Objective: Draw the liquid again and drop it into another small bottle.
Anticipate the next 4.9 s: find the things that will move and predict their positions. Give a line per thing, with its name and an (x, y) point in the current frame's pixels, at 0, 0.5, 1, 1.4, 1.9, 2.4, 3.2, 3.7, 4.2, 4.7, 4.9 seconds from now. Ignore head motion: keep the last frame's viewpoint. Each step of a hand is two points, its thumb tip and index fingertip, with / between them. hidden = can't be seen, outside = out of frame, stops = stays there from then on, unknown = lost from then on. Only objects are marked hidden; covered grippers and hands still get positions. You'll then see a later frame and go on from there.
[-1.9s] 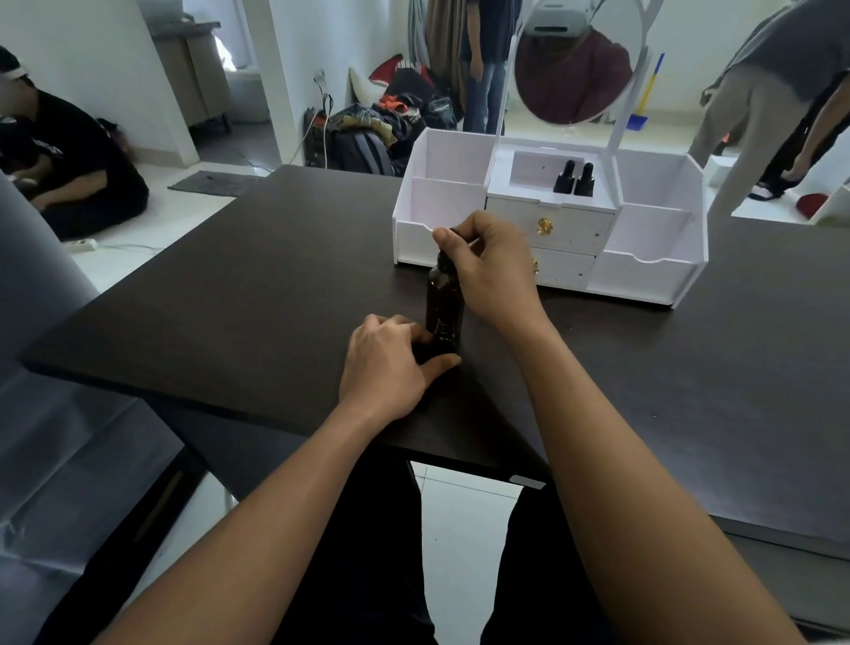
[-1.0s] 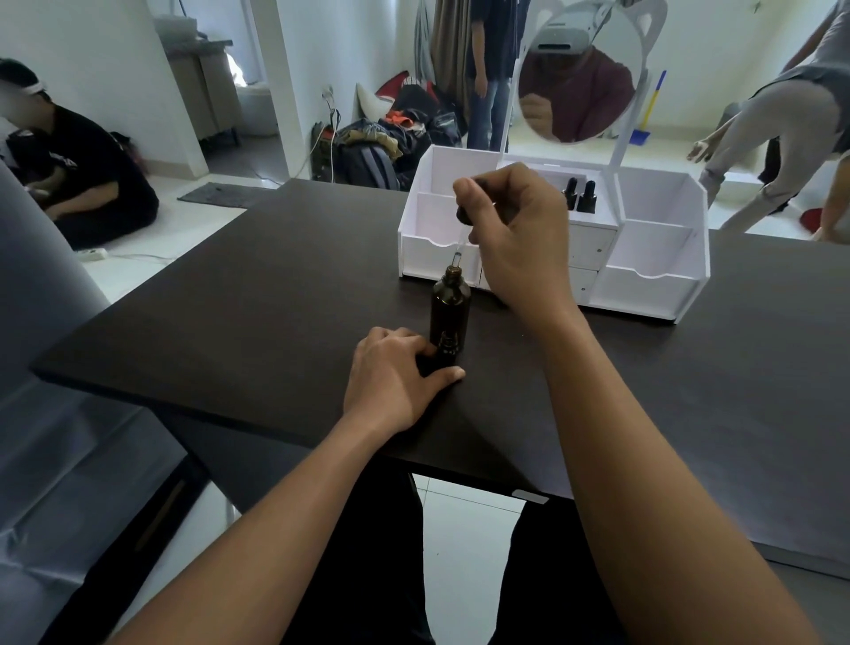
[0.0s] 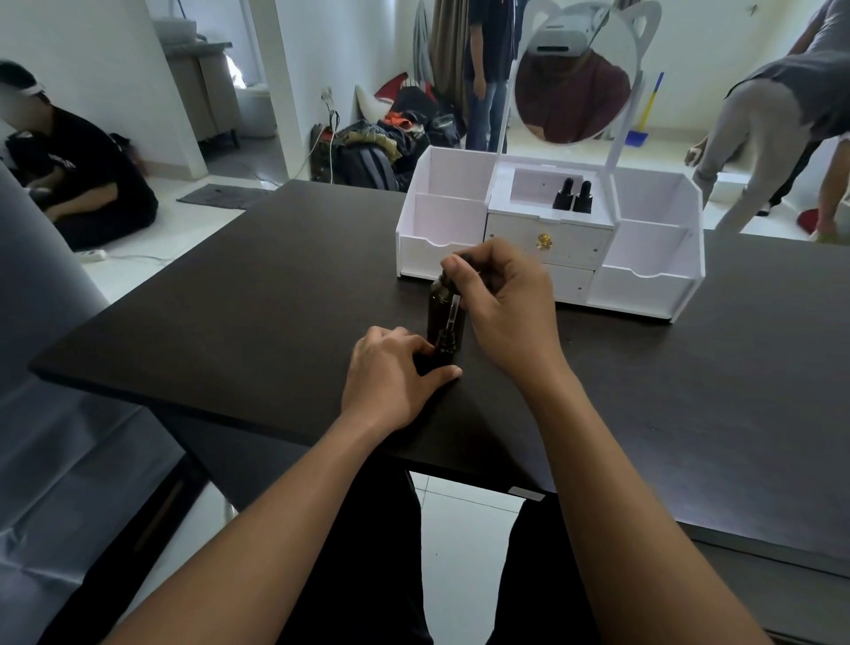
large black dropper cap with glass pipette: (461, 277) (460, 280) (460, 284) (457, 283) (463, 272) (486, 208) (451, 254) (448, 272) stops
right hand: (448, 259)/(453, 266) (443, 267)/(450, 263) (443, 269)/(458, 285) (442, 268)/(454, 277) (452, 252)/(463, 253) (488, 171)/(492, 180) (439, 229)/(447, 239) (438, 245)/(453, 265) (435, 248)/(448, 262) stops

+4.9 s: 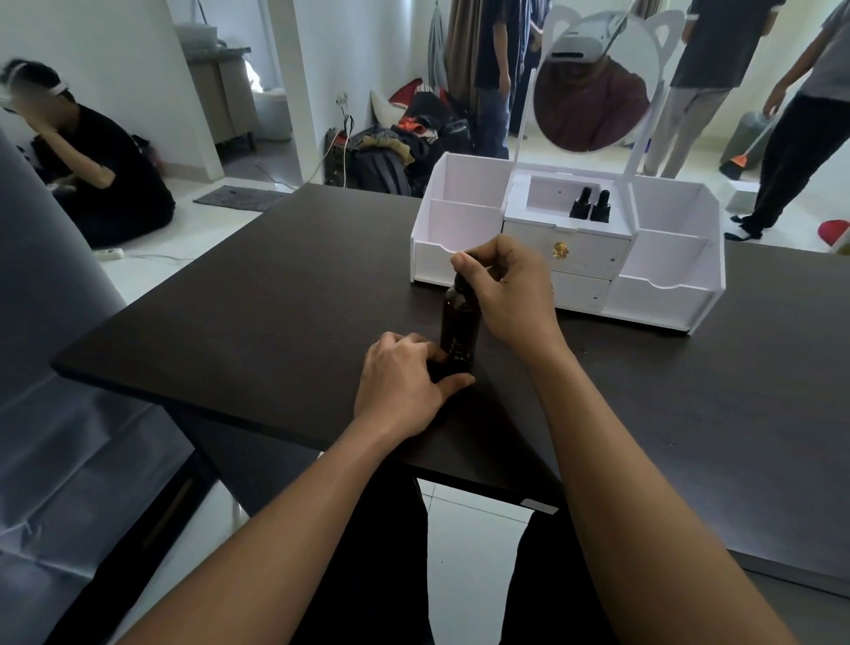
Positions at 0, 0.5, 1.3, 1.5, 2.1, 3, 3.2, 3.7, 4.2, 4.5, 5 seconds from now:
large black dropper cap with glass pipette: (465, 279) (469, 263) (481, 230) (481, 220) (496, 252) (475, 286) (475, 284) (475, 283) (475, 281) (481, 274) (505, 223)
right hand: (455, 253)/(464, 265) (461, 239)/(467, 247) (476, 203)/(483, 206) (476, 193)/(481, 195) (495, 223)/(500, 225) (466, 271)/(475, 279) (465, 269)/(476, 277) (465, 268)/(477, 266) (464, 266)/(475, 266) (472, 255)/(487, 242) (508, 197)/(521, 198)

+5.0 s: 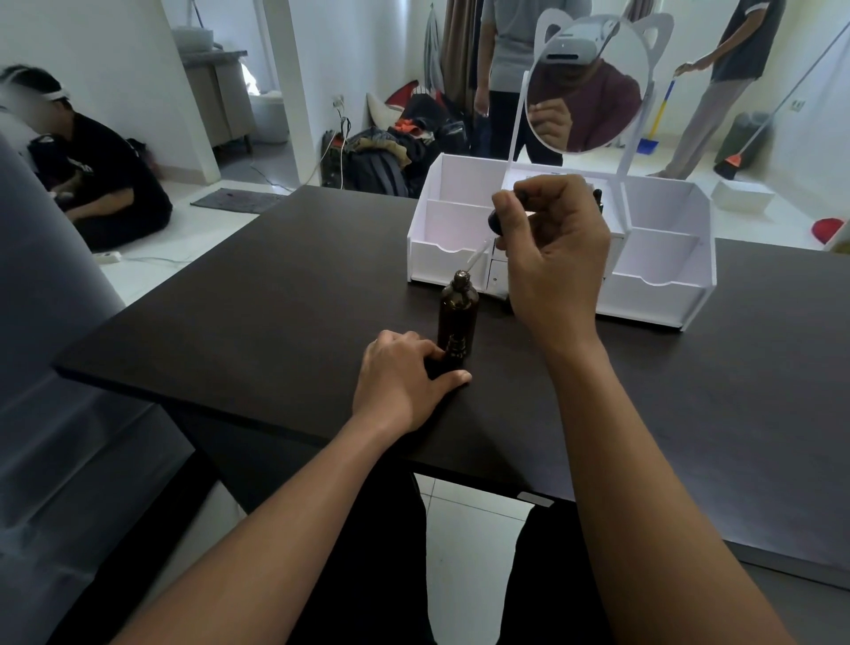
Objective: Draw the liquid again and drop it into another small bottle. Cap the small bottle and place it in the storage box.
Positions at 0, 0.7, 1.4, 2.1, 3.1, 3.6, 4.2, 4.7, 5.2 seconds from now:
large black dropper cap with glass pipette: (499, 222) (461, 272) stops
small black dropper cap with glass pipette: hidden hidden (516, 303) (512, 308) (520, 307) (492, 293) (470, 309) (461, 331) (459, 337)
right hand: (502, 196)/(514, 197) (460, 224)/(479, 220) (506, 308)/(519, 295) (510, 309)/(519, 293) (496, 305)/(509, 303) (481, 296)/(484, 283) (462, 313)/(457, 296) (454, 334)/(446, 317) (450, 329)/(450, 320)

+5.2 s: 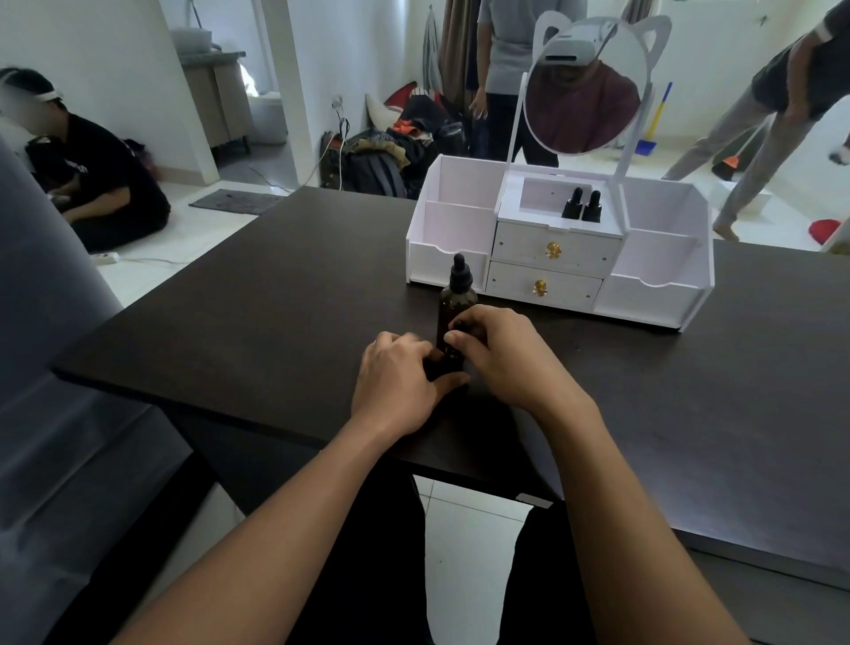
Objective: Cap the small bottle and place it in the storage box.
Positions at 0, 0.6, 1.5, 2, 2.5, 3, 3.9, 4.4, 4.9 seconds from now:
small amber glass bottle: (446, 364) (446, 365) (445, 365) (446, 366) (444, 364) (446, 366) (511, 309) (557, 180) (550, 201)
small black dropper cap with glass pipette: (458, 338) (455, 340) (457, 341) (456, 341) (456, 335) (458, 335) (527, 280) (581, 155) (560, 175)
right hand: (449, 330)/(449, 321) (445, 329)/(467, 338) (441, 336)/(465, 324) (441, 336)/(456, 329) (439, 340)/(450, 329) (442, 340)/(445, 326) (505, 276)/(518, 286) (565, 162)/(575, 142) (543, 191)/(560, 186)

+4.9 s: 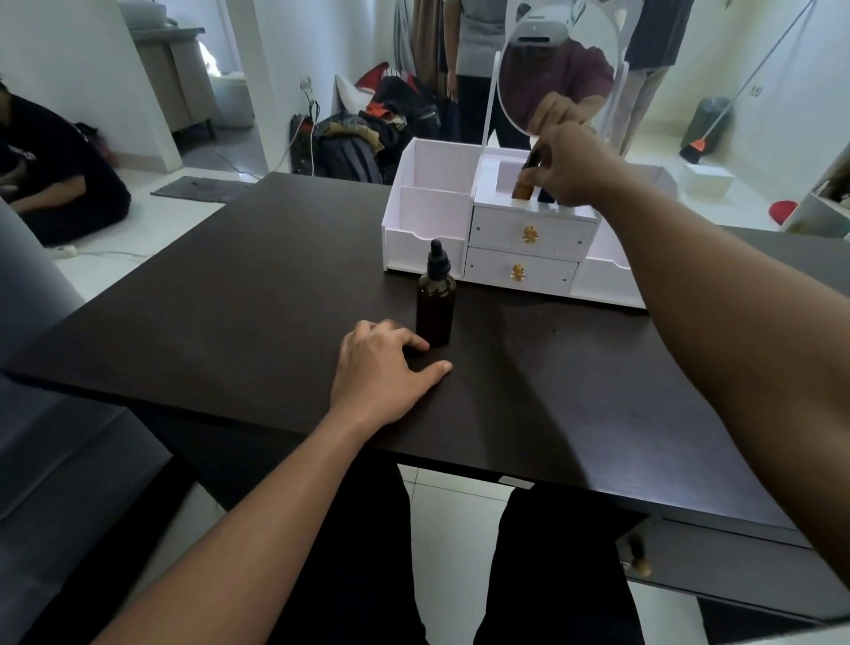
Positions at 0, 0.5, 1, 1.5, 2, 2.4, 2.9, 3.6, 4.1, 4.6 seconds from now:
small black dropper cap with glass pipette: (534, 160) (533, 176) stops
left hand: (451, 358)/(427, 341) (450, 357)/(426, 340) (452, 358)/(425, 347) (457, 327)/(416, 295) (451, 325)/(420, 301) (452, 324)/(424, 302) (452, 325)/(425, 304) stops
right hand: (518, 176)/(535, 171) (519, 194)/(536, 188) (484, 144)/(497, 144) (431, 267)/(433, 249) (426, 266)/(434, 253) (413, 275)/(436, 255) (416, 282)/(431, 268) (416, 282)/(432, 252) (426, 268)/(422, 250) (420, 265)/(419, 246)

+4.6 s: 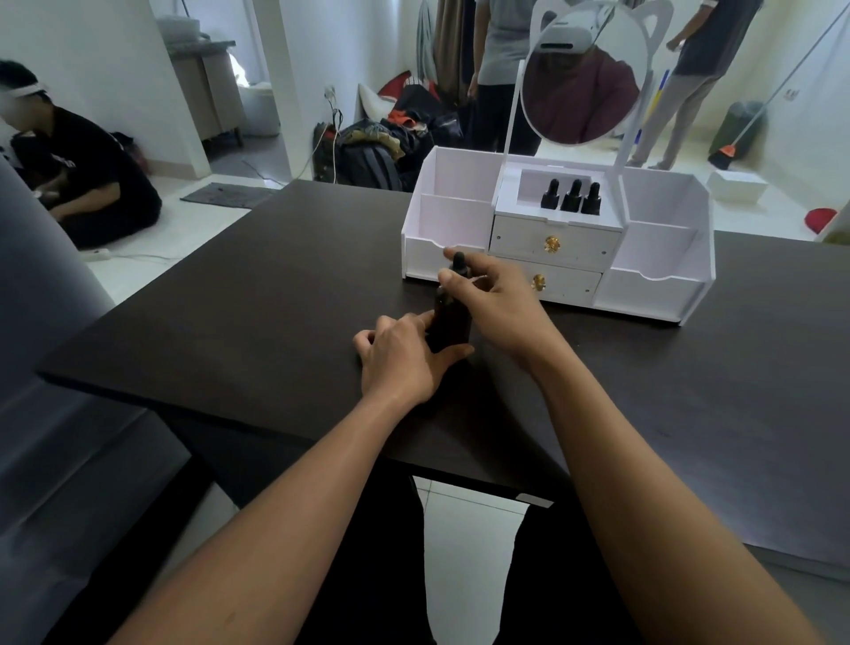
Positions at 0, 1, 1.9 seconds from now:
large amber glass bottle: (450, 321) (447, 318) (479, 280)
large black dropper cap with glass pipette: (460, 269) (455, 273) (490, 242)
right hand: (440, 273)/(439, 254) (418, 302)/(435, 290) (463, 266)/(481, 243)

